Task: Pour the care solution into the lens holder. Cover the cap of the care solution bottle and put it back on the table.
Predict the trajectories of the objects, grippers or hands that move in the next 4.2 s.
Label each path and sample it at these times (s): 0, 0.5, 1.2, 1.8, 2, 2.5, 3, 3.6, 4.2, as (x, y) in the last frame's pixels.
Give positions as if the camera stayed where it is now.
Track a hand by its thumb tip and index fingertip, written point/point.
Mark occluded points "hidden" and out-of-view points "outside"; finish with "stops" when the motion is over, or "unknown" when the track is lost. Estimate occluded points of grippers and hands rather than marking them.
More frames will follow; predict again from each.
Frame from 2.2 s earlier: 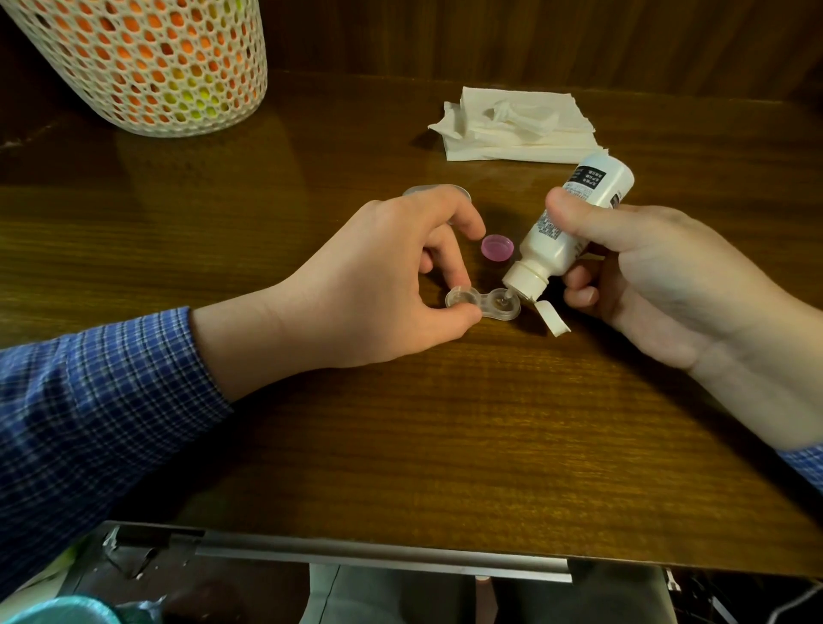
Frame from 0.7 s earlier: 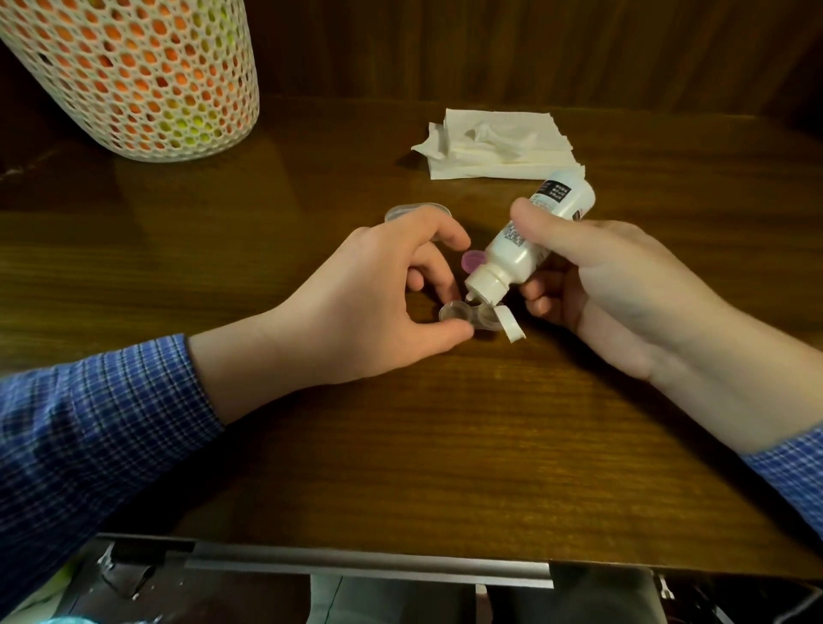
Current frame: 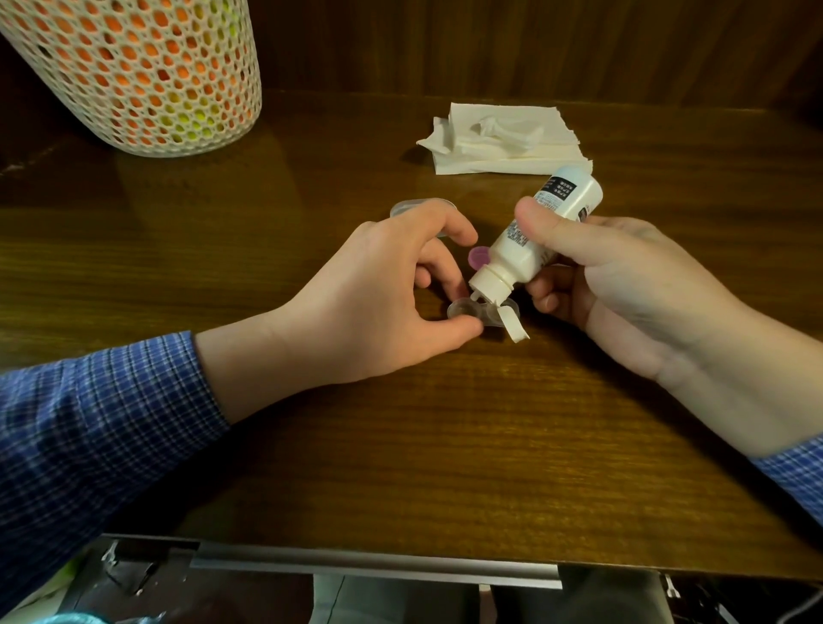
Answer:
white care solution bottle: (538, 234) (538, 235) (543, 227) (563, 230) (562, 230) (571, 211) (589, 178) (557, 190) (559, 217)
left hand: (492, 323)/(482, 235) (491, 325)/(482, 236) (492, 325)/(484, 234) (489, 320)/(482, 235) (489, 318)/(482, 233) (512, 319)/(493, 209) (590, 111)/(520, 44) (558, 141)/(548, 74) (595, 202)/(615, 98)
right hand: (514, 203)/(501, 229) (519, 202)/(503, 227) (522, 193)/(505, 226) (535, 196)/(523, 229) (535, 196)/(527, 227) (584, 175)/(536, 189) (612, 147)/(544, 154) (596, 140)/(536, 204) (565, 200)/(534, 206)

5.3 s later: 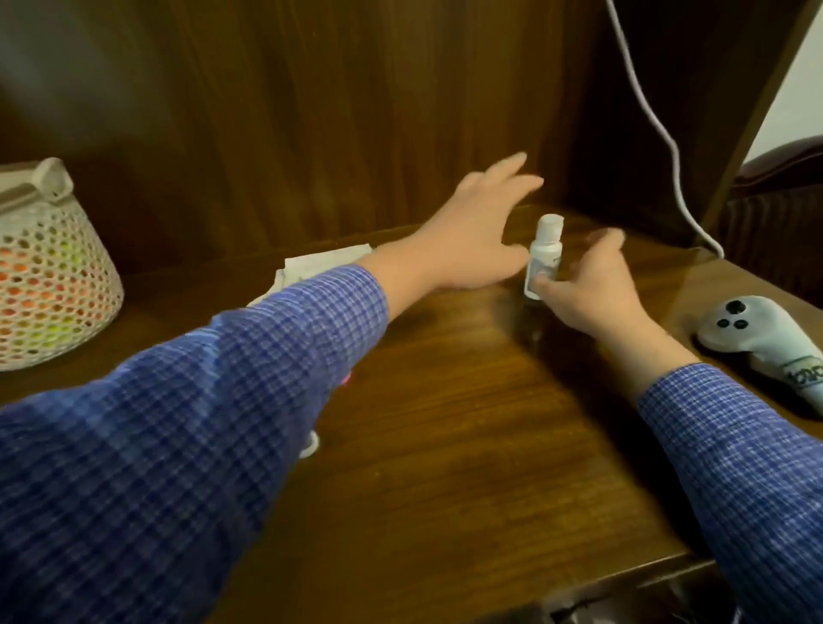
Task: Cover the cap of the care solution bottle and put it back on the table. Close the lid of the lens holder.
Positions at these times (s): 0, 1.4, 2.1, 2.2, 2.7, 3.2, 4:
pink round lens cap: hidden (332, 374) (306, 427) (306, 434) (307, 440) stops
left hand: (513, 248)/(537, 172) (273, 471)/(287, 419) (275, 463)/(283, 408) stops
right hand: (531, 281)/(586, 236) (318, 391)/(298, 376) (292, 447)/(296, 435) (293, 455)/(297, 443) (293, 464)/(290, 450) (290, 467)/(295, 451) (289, 467)/(295, 456)

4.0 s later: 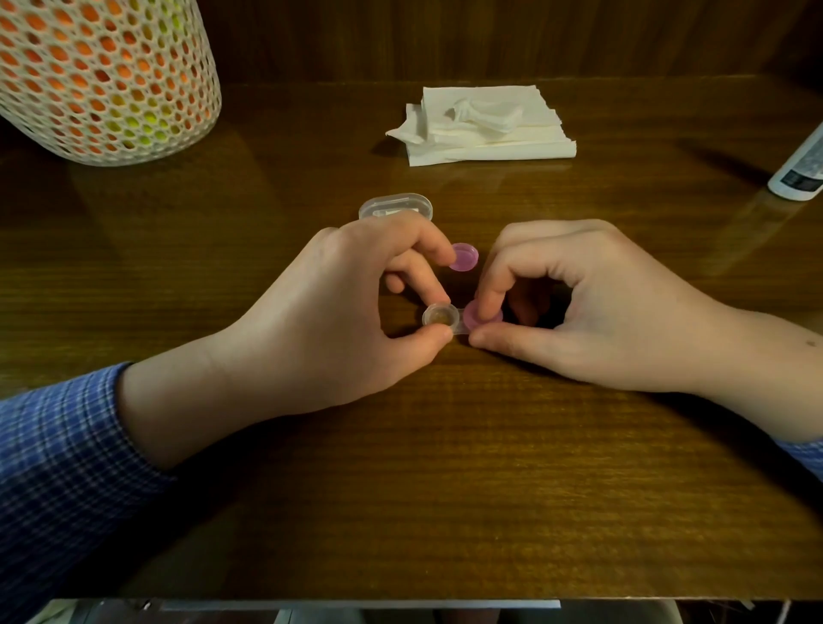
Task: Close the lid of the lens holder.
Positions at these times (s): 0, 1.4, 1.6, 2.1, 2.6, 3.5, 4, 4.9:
pink round lens cap: (481, 316) (481, 316) (477, 318) (476, 317) (474, 319) (474, 312) (480, 306) (431, 306)
left hand: (465, 331)/(465, 260) (466, 332)/(467, 260) (466, 335)/(469, 262) (464, 332)/(464, 266) (465, 331)/(464, 264) (455, 323)/(455, 263) (468, 334)/(465, 220) (466, 322)/(462, 196)
right hand: (473, 341)/(480, 329) (471, 341)/(479, 335) (475, 342)/(479, 335) (465, 340)/(479, 339) (472, 348)/(482, 342) (461, 336)/(477, 343) (477, 327)/(506, 292) (461, 344)/(448, 256)

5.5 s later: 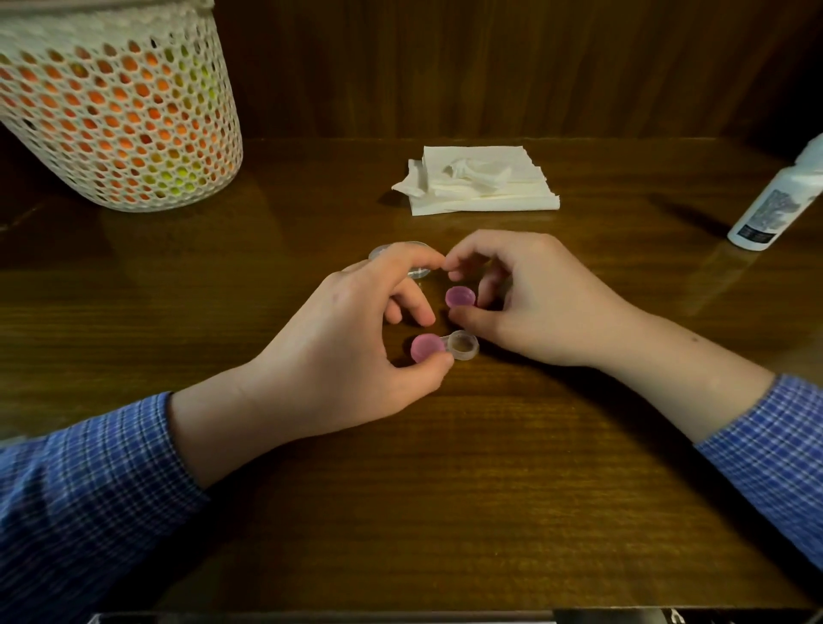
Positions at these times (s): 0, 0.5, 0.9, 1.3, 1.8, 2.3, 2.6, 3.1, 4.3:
pink round lens cap: (460, 299) (497, 284) (472, 312) (463, 344) (465, 346) stops
left hand: (462, 359)/(458, 257) (446, 361)/(445, 333) (450, 357)/(447, 354) (448, 358)/(449, 351) (443, 360)/(444, 356) (445, 360)/(448, 355) (445, 361)/(445, 356) (445, 362)/(448, 357) (443, 371)/(450, 361)
right hand: (446, 314)/(434, 265) (491, 298)/(471, 282) (469, 328)/(466, 308) (461, 363)/(461, 350) (467, 366)/(455, 351) (469, 366)/(452, 350) (455, 369)/(447, 346) (447, 373)/(450, 351) (441, 375)/(457, 367)

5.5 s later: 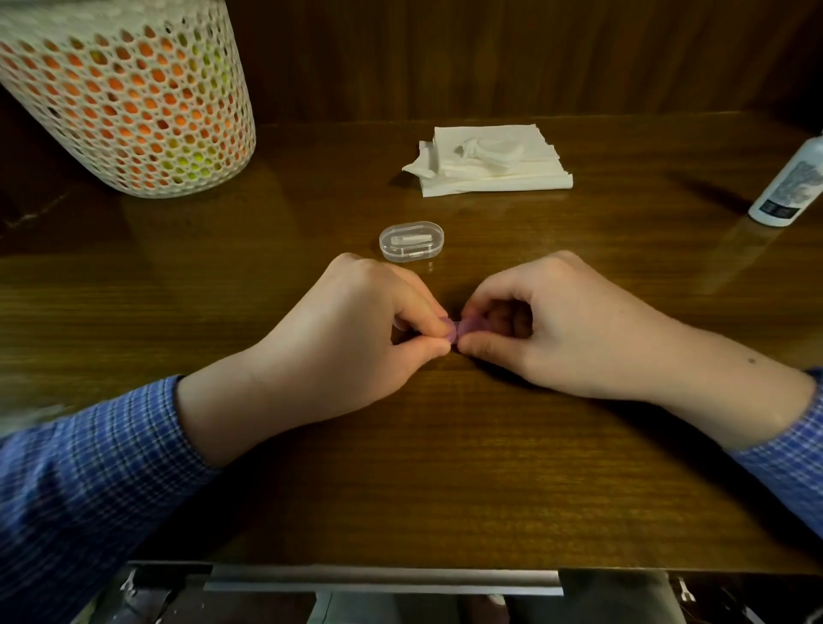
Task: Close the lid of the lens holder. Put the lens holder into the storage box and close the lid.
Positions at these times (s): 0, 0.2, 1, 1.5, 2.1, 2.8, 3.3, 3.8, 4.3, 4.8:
clear two-well lens holder: (455, 333) (454, 333) (458, 336) (458, 336) (458, 336) (458, 336) (458, 336) (482, 262) (467, 274) (456, 279)
pink round lens cap: (445, 328) (445, 329) (440, 333) (440, 333) (440, 333) (440, 333) (440, 333) (464, 257) (449, 270) (439, 273)
pink round lens cap: (475, 328) (473, 330) (475, 333) (475, 333) (475, 333) (475, 333) (475, 333) (500, 260) (485, 272) (473, 277)
clear oval storage box: (411, 241) (411, 241) (411, 241) (412, 220) (415, 232) (418, 251) (411, 243) (438, 264) (453, 270) (456, 269)
left hand: (447, 342)/(457, 331) (449, 341)/(459, 332) (401, 264)/(393, 203) (409, 231)/(402, 202) (410, 242)/(396, 195) (405, 272)/(407, 196) (402, 271)/(394, 197) (423, 294)/(424, 217) (446, 300)/(441, 222) (453, 297)/(445, 223)
right hand: (452, 345)/(452, 333) (456, 349)/(447, 338) (437, 236)/(430, 208) (415, 226)/(408, 222) (410, 241)/(405, 236) (452, 181)/(445, 183) (483, 356)/(477, 326) (503, 266)/(494, 254) (485, 274)/(476, 270) (480, 277)/(473, 278)

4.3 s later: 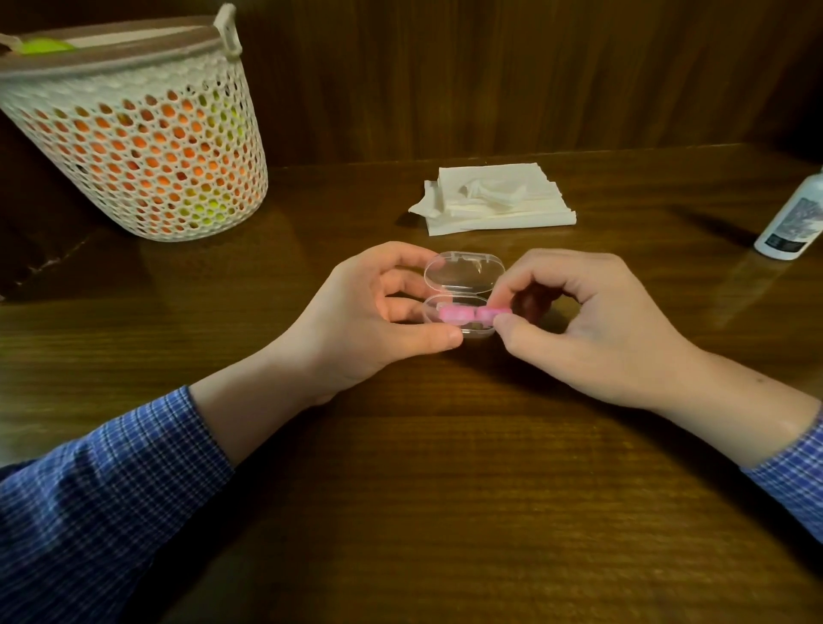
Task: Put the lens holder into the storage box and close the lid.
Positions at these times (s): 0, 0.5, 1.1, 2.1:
clear two-well lens holder: (475, 316) (464, 320) (466, 308) (447, 307)
pink round lens cap: (457, 313) (446, 315) (447, 303) (431, 305)
pink round lens cap: (492, 314) (481, 319) (485, 304) (463, 304)
clear oval storage box: (460, 314) (463, 314) (466, 303) (448, 302)
left hand: (454, 344)/(448, 266) (462, 342)/(452, 268) (452, 324)/(457, 277) (442, 317)/(448, 288)
right hand: (493, 320)/(484, 314) (487, 322)/(481, 323) (504, 294)/(475, 280) (453, 319)/(444, 297)

